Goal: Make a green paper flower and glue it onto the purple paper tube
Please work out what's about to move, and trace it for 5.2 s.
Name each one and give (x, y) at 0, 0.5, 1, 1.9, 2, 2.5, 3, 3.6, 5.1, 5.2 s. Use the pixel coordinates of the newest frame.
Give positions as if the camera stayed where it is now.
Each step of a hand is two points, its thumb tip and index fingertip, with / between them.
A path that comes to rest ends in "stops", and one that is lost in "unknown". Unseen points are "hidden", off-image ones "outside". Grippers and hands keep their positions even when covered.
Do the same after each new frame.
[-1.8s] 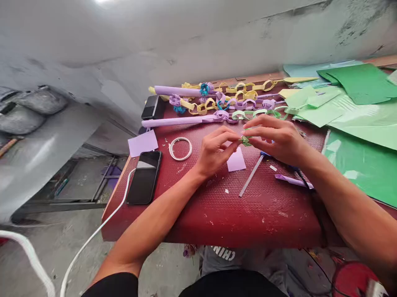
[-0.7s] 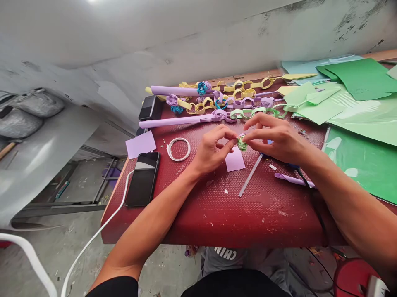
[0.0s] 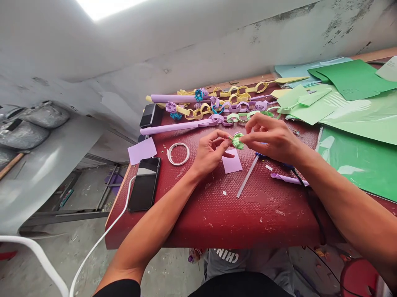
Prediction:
left hand: (233, 141)/(231, 140) (232, 140)/(229, 140) (229, 134)/(230, 133) (235, 148)/(240, 136) (234, 147)/(238, 135) (235, 149)/(239, 139) (236, 149)/(237, 143) (235, 149)/(237, 145) (236, 147)/(237, 141) (237, 146)/(237, 141)
right hand: (247, 141)/(241, 143) (245, 146)/(237, 138) (242, 144)/(238, 135) (237, 142)/(240, 144) (238, 141)/(240, 144) (241, 141)/(243, 147) (240, 142)/(244, 146) (240, 142)/(244, 147) (245, 142)/(249, 149) (244, 143)/(249, 151)

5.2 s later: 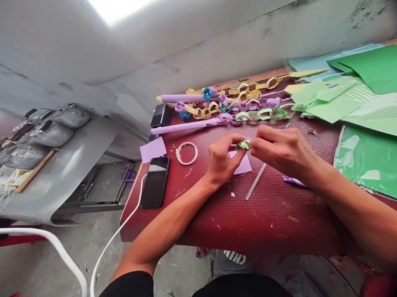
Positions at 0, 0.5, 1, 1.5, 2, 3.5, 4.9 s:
right hand: (255, 144)/(260, 153) (253, 144)/(258, 153) (252, 145)/(246, 141) (252, 146)/(248, 146) (251, 144)/(253, 147) (253, 144)/(254, 147) (256, 146)/(247, 147)

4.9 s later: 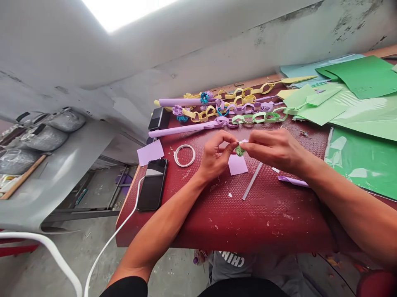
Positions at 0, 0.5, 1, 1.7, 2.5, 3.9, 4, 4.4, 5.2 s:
right hand: (251, 147)/(243, 148) (251, 141)/(243, 139) (250, 146)/(242, 144) (249, 145)/(241, 143) (246, 145)/(240, 139) (246, 145)/(243, 143) (246, 146)/(242, 143) (248, 147)/(242, 140) (247, 150)/(240, 145)

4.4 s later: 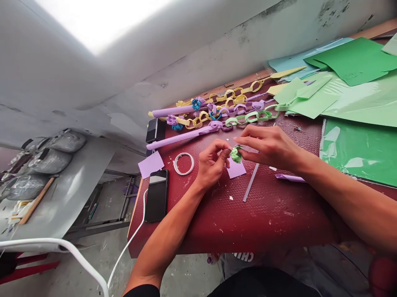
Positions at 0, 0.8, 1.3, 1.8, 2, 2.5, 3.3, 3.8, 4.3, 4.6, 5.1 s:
left hand: (232, 151)/(231, 151) (232, 150)/(231, 150) (234, 150)/(232, 151) (232, 151)/(231, 150) (231, 151)/(231, 149) (240, 159)/(236, 150) (233, 153)/(231, 144) (231, 154)/(234, 143) (233, 156)/(235, 149) stops
right hand: (241, 150)/(235, 144) (241, 154)/(233, 149) (243, 153)/(240, 156) (243, 153)/(236, 152) (241, 152)/(233, 147) (241, 149)/(238, 149) (237, 152)/(235, 149) (237, 152)/(231, 148) (240, 151)/(240, 151) (241, 150)/(247, 154) (244, 149)/(247, 155)

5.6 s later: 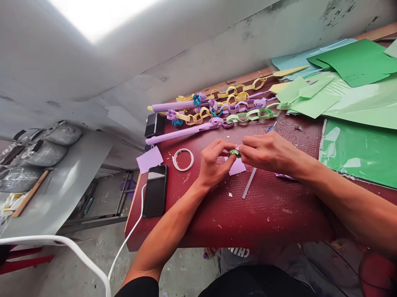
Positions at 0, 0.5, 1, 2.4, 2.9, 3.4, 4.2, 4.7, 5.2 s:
small green paper flower: (234, 153) (231, 148) (233, 150) (233, 141) (234, 143) (233, 142) (236, 142) (234, 144) (235, 146)
left hand: (235, 153)/(238, 149) (234, 149)/(232, 146) (237, 152)/(238, 144) (237, 151)/(232, 136) (240, 151)/(233, 143) (242, 152)/(234, 133) (240, 151)/(235, 139) (240, 151)/(237, 137) (242, 151)/(240, 138)
right hand: (245, 149)/(249, 155) (241, 151)/(244, 155) (240, 148)/(238, 147) (243, 144)/(231, 132) (242, 147)/(231, 137) (242, 147)/(231, 137) (245, 151)/(232, 134) (241, 155)/(235, 140) (239, 145)/(239, 145)

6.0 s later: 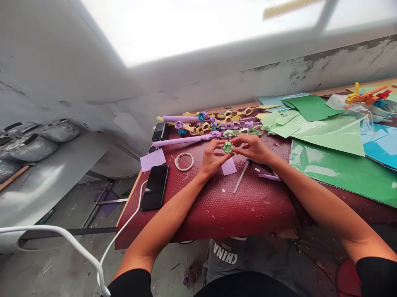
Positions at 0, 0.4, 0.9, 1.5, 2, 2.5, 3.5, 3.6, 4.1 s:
left hand: (234, 154)/(228, 142) (228, 147)/(227, 145) (231, 150)/(226, 137) (233, 154)/(225, 137) (227, 149)/(225, 137) (226, 147)/(221, 138) (230, 151)/(224, 144) (229, 150)/(225, 143) (228, 152)/(228, 141)
right hand: (233, 150)/(231, 145) (233, 153)/(228, 142) (234, 147)/(229, 140) (236, 145)/(231, 137) (235, 148)/(233, 143) (233, 148)/(234, 148) (232, 152)/(235, 150) (232, 150)/(235, 149) (233, 150)/(230, 143)

